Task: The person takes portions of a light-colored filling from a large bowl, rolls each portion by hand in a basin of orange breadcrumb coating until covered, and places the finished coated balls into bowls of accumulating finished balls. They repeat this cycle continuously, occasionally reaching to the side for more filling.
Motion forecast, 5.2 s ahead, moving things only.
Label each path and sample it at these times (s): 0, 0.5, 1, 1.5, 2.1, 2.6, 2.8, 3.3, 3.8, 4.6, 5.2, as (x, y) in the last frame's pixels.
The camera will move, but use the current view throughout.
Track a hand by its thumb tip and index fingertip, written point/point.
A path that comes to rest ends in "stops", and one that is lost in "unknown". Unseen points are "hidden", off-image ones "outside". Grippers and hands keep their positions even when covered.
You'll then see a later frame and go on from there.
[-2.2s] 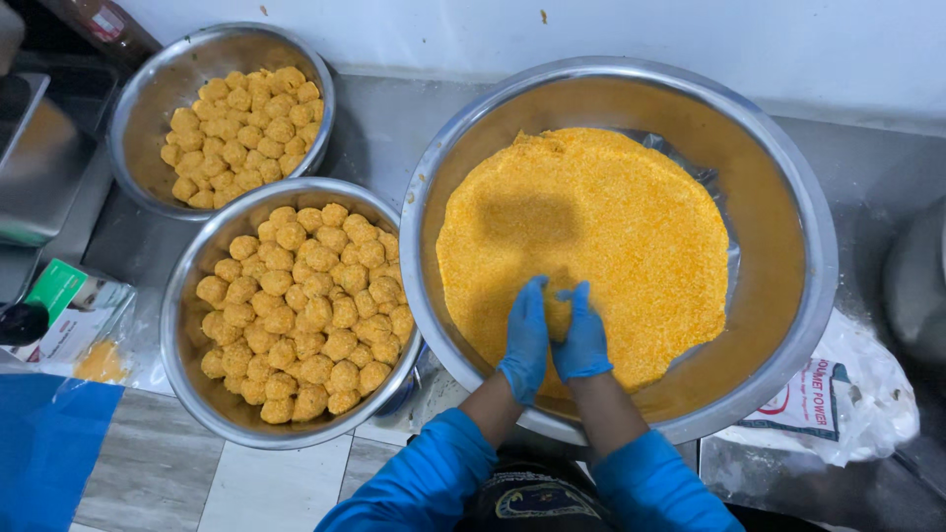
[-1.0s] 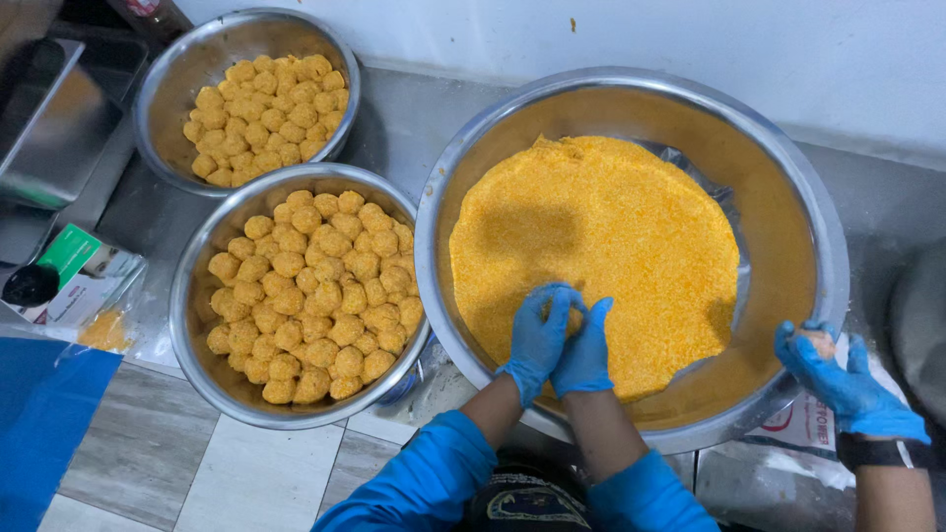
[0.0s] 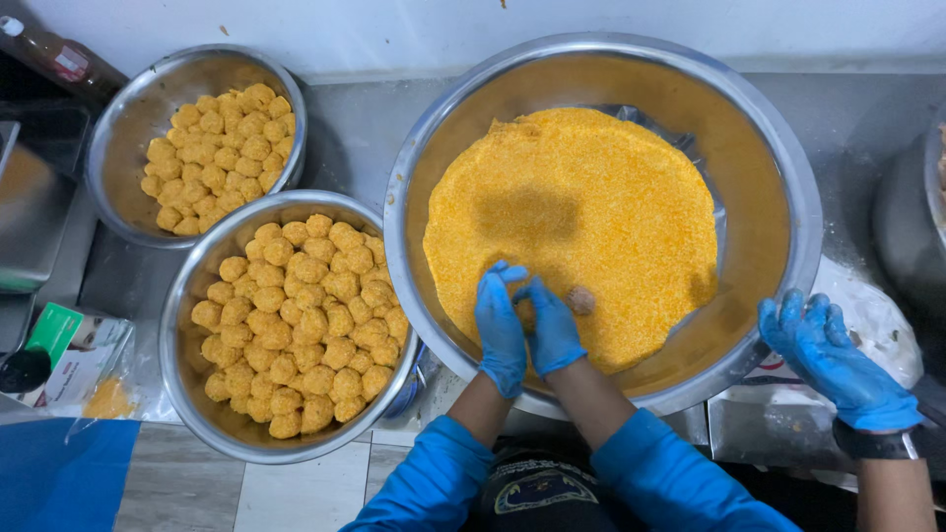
breadcrumb-coated filling ball: (525, 310) (471, 302) (517, 299) (542, 307) (540, 279) hidden hidden hidden hidden hidden hidden
breadcrumb-coated filling ball: (581, 300) (581, 300) (581, 300) (581, 300) (581, 300) (581, 300) (581, 300) (581, 300) hidden hidden (570, 264)
left hand: (491, 277)/(521, 278) (436, 283)/(467, 279) (473, 279)/(503, 266) (504, 277)/(533, 287) (512, 248)/(539, 246) (272, 324)/(295, 288) (418, 259)/(443, 248) (544, 289)/(545, 300) (509, 275)/(477, 255) (518, 274)/(537, 288) (545, 255)/(561, 250)
right hand: (534, 282)/(519, 287) (507, 337)/(517, 314) (533, 270)/(510, 276) (571, 281)/(539, 280) (592, 239)/(563, 245) (578, 252)/(560, 257) (535, 304)/(541, 283) (542, 306)/(529, 307) (593, 319)/(612, 285) (533, 296)/(545, 272) (573, 255)/(562, 262)

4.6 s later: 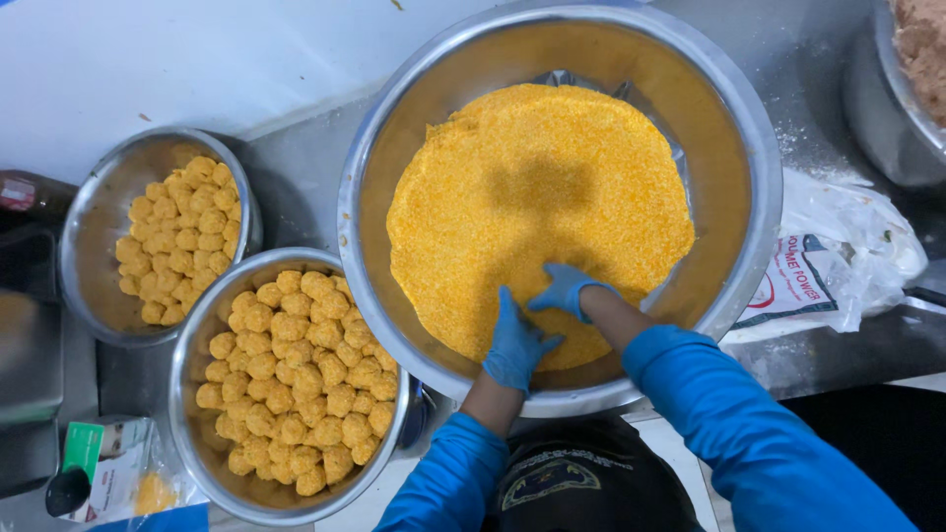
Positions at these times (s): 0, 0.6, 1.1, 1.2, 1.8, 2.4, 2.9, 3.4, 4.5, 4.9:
breadcrumb-coated filling ball: hidden (547, 281) (531, 281) (528, 281) (507, 281) (519, 282) (528, 283) (534, 292) (497, 304) (515, 303)
left hand: (505, 290)/(531, 295) (521, 273)/(540, 258) (525, 264)/(540, 245) (523, 262)/(556, 250) (481, 267)/(506, 254) (479, 274)/(502, 253) (513, 257)/(537, 256) (516, 257)/(542, 256) (498, 267)/(528, 257) (517, 250)/(535, 241)
right hand: (526, 309)/(535, 276) (554, 260)/(545, 268) (540, 254)/(535, 256) (542, 264)/(545, 243) (540, 219)/(538, 214) (540, 239)/(527, 246) (571, 244)/(546, 247) (577, 242)/(549, 250) (536, 268)/(528, 269) (554, 244)/(535, 260)

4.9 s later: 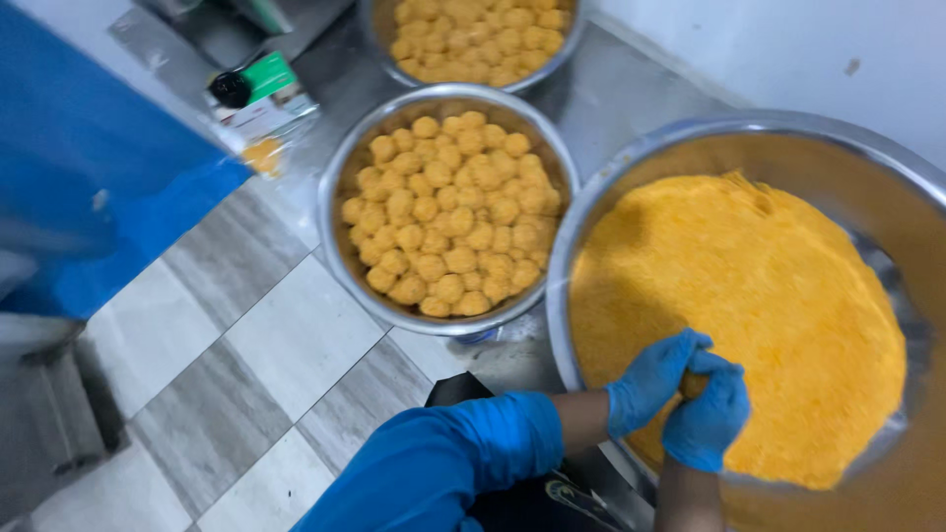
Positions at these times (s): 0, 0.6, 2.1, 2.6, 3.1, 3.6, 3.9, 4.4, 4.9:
breadcrumb-coated filling ball: (693, 384) (501, 204) hidden hidden hidden hidden hidden hidden hidden
breadcrumb-coated filling ball: hidden hidden (757, 302) (757, 302) hidden hidden hidden (622, 326) (632, 333)
left hand: (691, 335)/(705, 344) (474, 190)/(514, 174) (645, 299)/(635, 278) (674, 303)/(677, 286) (679, 331)/(687, 318) (613, 314)/(595, 294) (635, 321)/(625, 308) (635, 295)/(656, 307) (632, 306)/(644, 305)
right hand: (731, 369)/(692, 357) (736, 359)/(721, 349) (650, 347)/(672, 365) (749, 351)/(735, 325) (713, 349)/(687, 337) (754, 270)/(805, 264) (701, 298)/(736, 289) (657, 339)/(685, 331) (689, 330)/(678, 326)

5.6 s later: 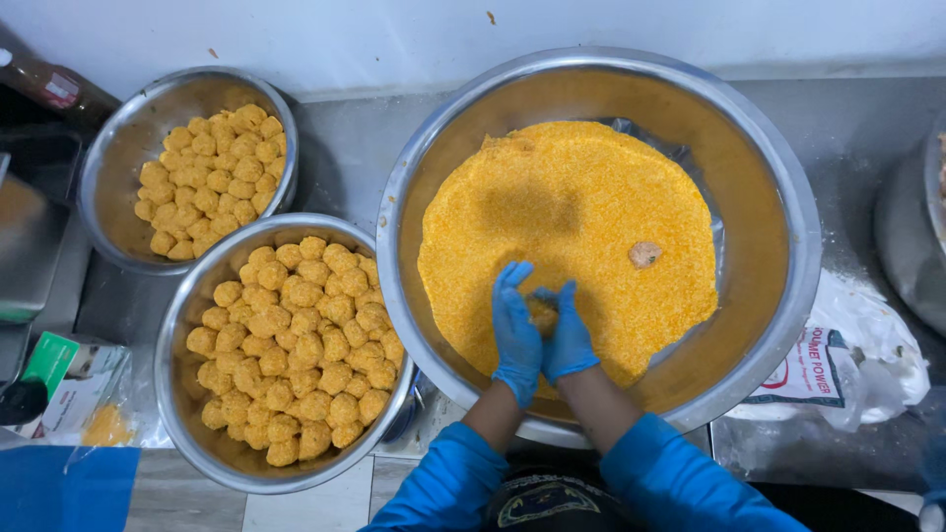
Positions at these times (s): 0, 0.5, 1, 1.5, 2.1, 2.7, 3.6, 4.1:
breadcrumb-coated filling ball: (542, 315) (543, 321) (505, 317) (519, 319) (536, 322) (532, 316) (539, 310) (543, 307)
left hand: (512, 293)/(532, 278) (518, 302)/(539, 293) (484, 299)/(501, 292) (490, 299)/(514, 286) (504, 298)/(527, 290) (503, 296)/(531, 296) (455, 305)/(481, 290) (506, 286)/(532, 286)
right hand: (572, 287)/(537, 293) (575, 295)/(533, 295) (546, 313)/(567, 290) (557, 281)/(525, 286) (555, 285)/(532, 303) (548, 297)/(551, 279) (537, 283)/(518, 283) (550, 281)/(544, 271)

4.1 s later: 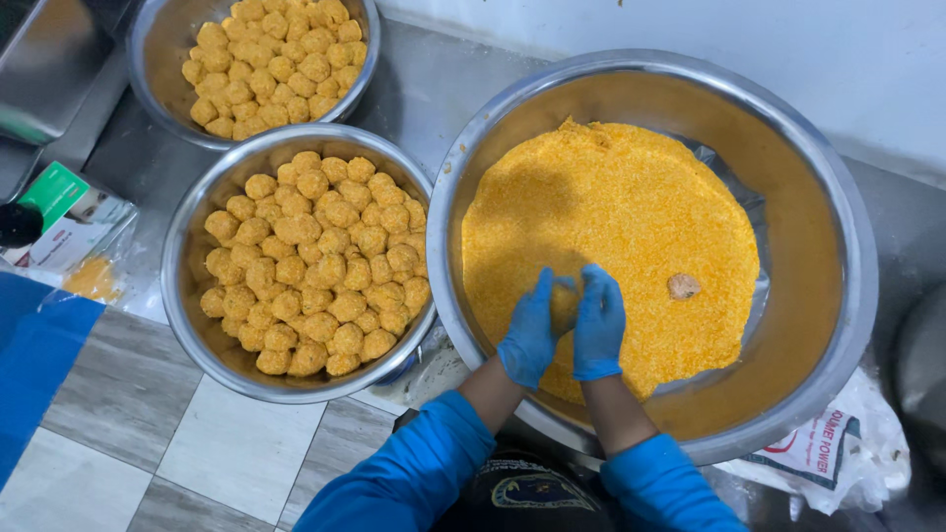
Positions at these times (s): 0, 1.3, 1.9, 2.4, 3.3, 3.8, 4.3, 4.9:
breadcrumb-coated filling ball: (563, 306) (570, 318) (511, 288) (459, 262) hidden hidden hidden hidden
left hand: (542, 274)/(567, 283) (552, 282)/(582, 296) (586, 294)/(596, 299) (441, 238)/(460, 232) (459, 238)/(465, 226) (585, 297)/(573, 275) (543, 275)/(525, 248) (524, 301)/(509, 298)
right hand: (594, 284)/(586, 272) (611, 296)/(598, 285) (624, 307)/(595, 289) (608, 269)/(592, 273) (555, 303)/(578, 272) (588, 320)/(594, 336) (624, 313)/(628, 344) (597, 274)/(640, 253)

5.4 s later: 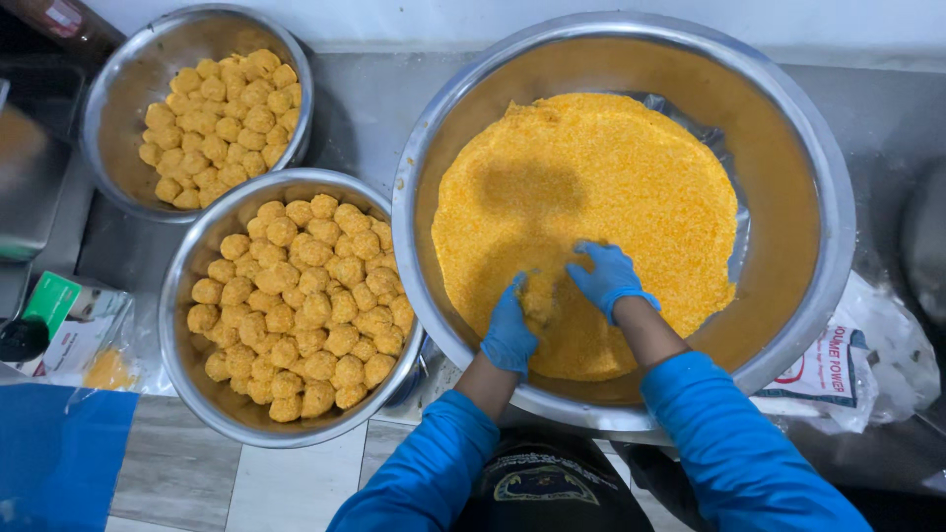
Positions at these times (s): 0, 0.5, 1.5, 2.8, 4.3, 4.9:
breadcrumb-coated filling ball: (537, 300) (545, 300) (565, 298) (504, 297) (543, 312) (550, 317)
left hand: (521, 270)/(542, 264) (516, 273)/(544, 265) (545, 265)/(572, 278) (494, 272)/(495, 260) (517, 289)/(550, 282) (525, 275)/(564, 281)
right hand: (567, 271)/(577, 250) (584, 262)/(574, 272) (596, 272)/(584, 260) (546, 279)/(534, 272) (550, 288)/(537, 290) (616, 283)/(594, 266)

